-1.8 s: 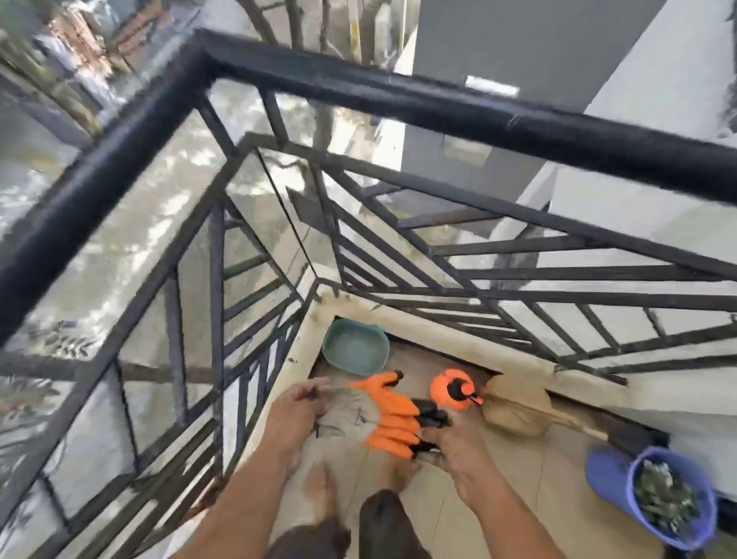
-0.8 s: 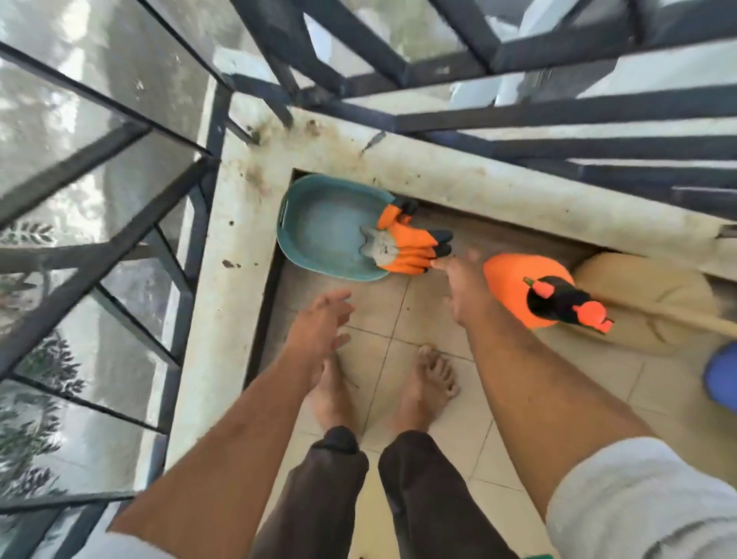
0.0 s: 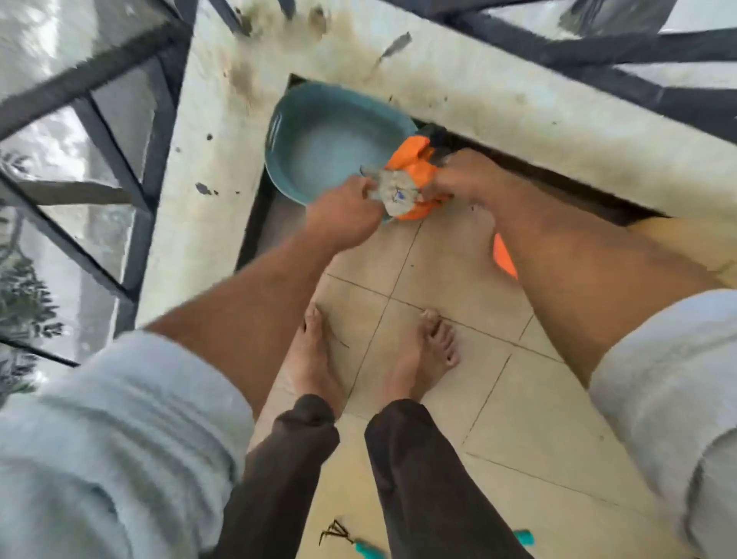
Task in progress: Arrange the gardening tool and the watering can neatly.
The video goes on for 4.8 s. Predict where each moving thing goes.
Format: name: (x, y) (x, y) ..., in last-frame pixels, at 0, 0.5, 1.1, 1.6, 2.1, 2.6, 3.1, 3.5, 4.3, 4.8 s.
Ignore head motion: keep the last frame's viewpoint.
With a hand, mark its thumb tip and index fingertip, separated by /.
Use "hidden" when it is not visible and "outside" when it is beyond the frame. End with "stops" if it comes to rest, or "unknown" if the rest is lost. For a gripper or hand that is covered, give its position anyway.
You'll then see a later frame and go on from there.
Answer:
orange and grey gardening gloves: (409, 181) (385, 159) (390, 165) (368, 187) (368, 187) (368, 187) hidden hidden hidden hidden
teal-handled weeder: (524, 537) (524, 537) (524, 537) (524, 537) (524, 537) (524, 537) (524, 537) (524, 537) (524, 537) (476, 529)
left hand: (382, 207)/(375, 196) (349, 205)/(342, 183) (361, 215)/(379, 195) unknown
right hand: (420, 196)/(430, 188) (393, 160)/(415, 155) (427, 169)/(459, 146) unknown

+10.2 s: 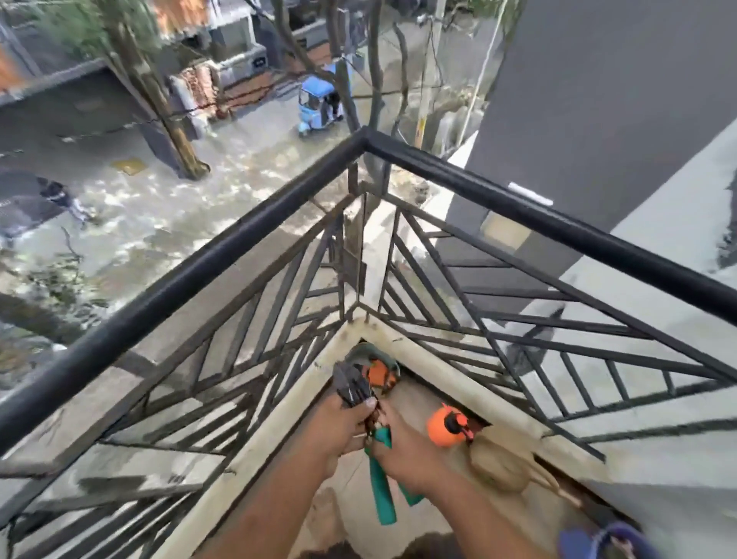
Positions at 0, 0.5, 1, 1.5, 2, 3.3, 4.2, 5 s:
teal-handled trowel: (366, 432) (364, 380) (363, 353) (350, 351) (356, 351) (364, 371) (364, 371) hidden
teal-handled weeder: (368, 438) (367, 383) (366, 356) (351, 354) (355, 355) (363, 357) hidden hidden
teal-handled three-prong hand rake: (386, 440) (376, 387) (371, 359) (355, 352) (360, 353) (371, 370) (371, 370) hidden

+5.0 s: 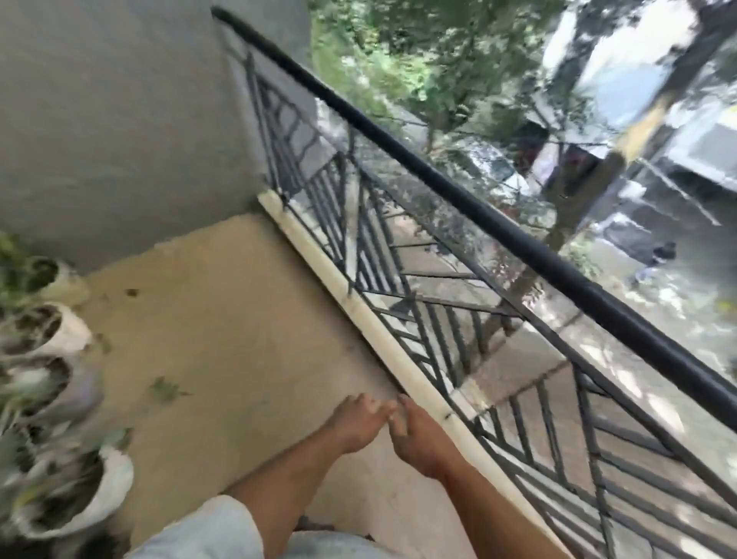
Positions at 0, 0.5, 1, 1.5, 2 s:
left hand: (397, 399)/(380, 410) (197, 322)/(195, 341) (140, 247)/(151, 282) (78, 196)/(98, 235) (38, 185)/(54, 215)
right hand: (392, 416)/(401, 398) (238, 350)/(253, 327) (190, 268)/(200, 257) (145, 208)/(151, 203) (89, 186)/(93, 184)

